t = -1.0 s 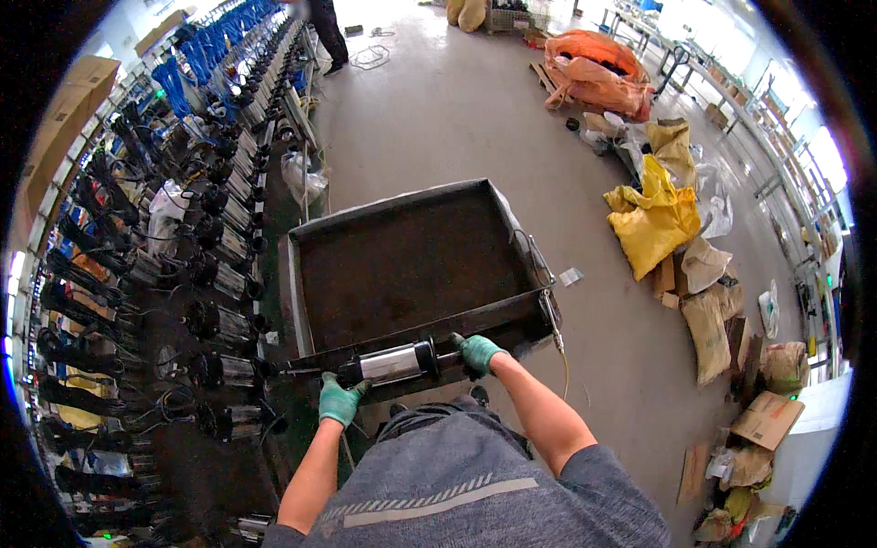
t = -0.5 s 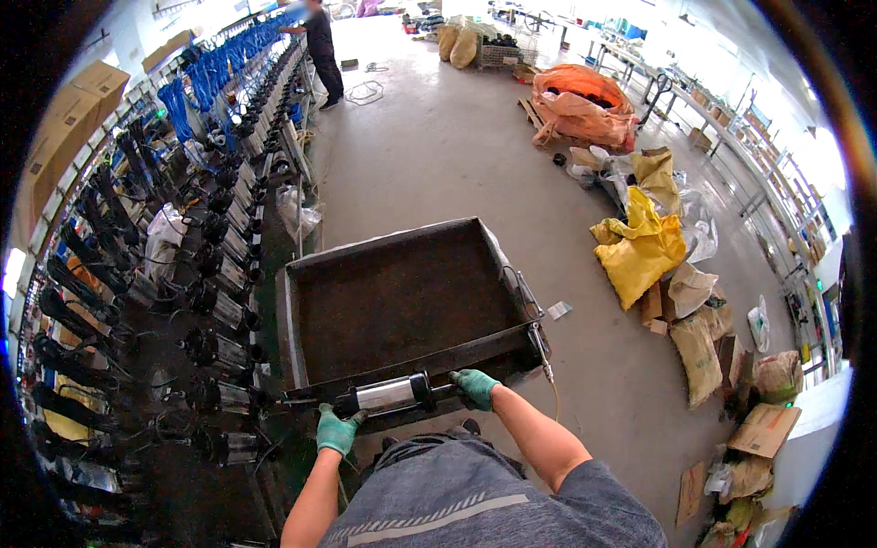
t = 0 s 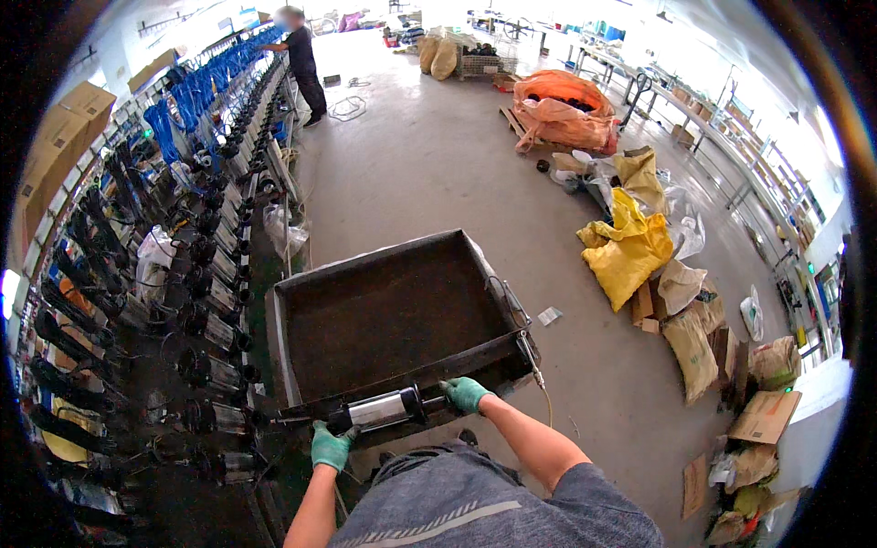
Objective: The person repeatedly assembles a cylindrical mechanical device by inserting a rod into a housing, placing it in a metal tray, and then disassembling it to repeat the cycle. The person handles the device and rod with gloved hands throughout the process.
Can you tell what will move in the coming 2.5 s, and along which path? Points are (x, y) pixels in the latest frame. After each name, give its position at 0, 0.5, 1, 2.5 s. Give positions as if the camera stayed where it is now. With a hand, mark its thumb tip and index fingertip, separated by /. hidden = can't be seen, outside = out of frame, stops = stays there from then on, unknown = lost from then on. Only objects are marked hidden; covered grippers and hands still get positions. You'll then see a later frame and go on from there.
right hand: (440, 386)/(443, 390) (438, 387)/(437, 393) (442, 404)/(438, 394) (493, 389)/(491, 367)

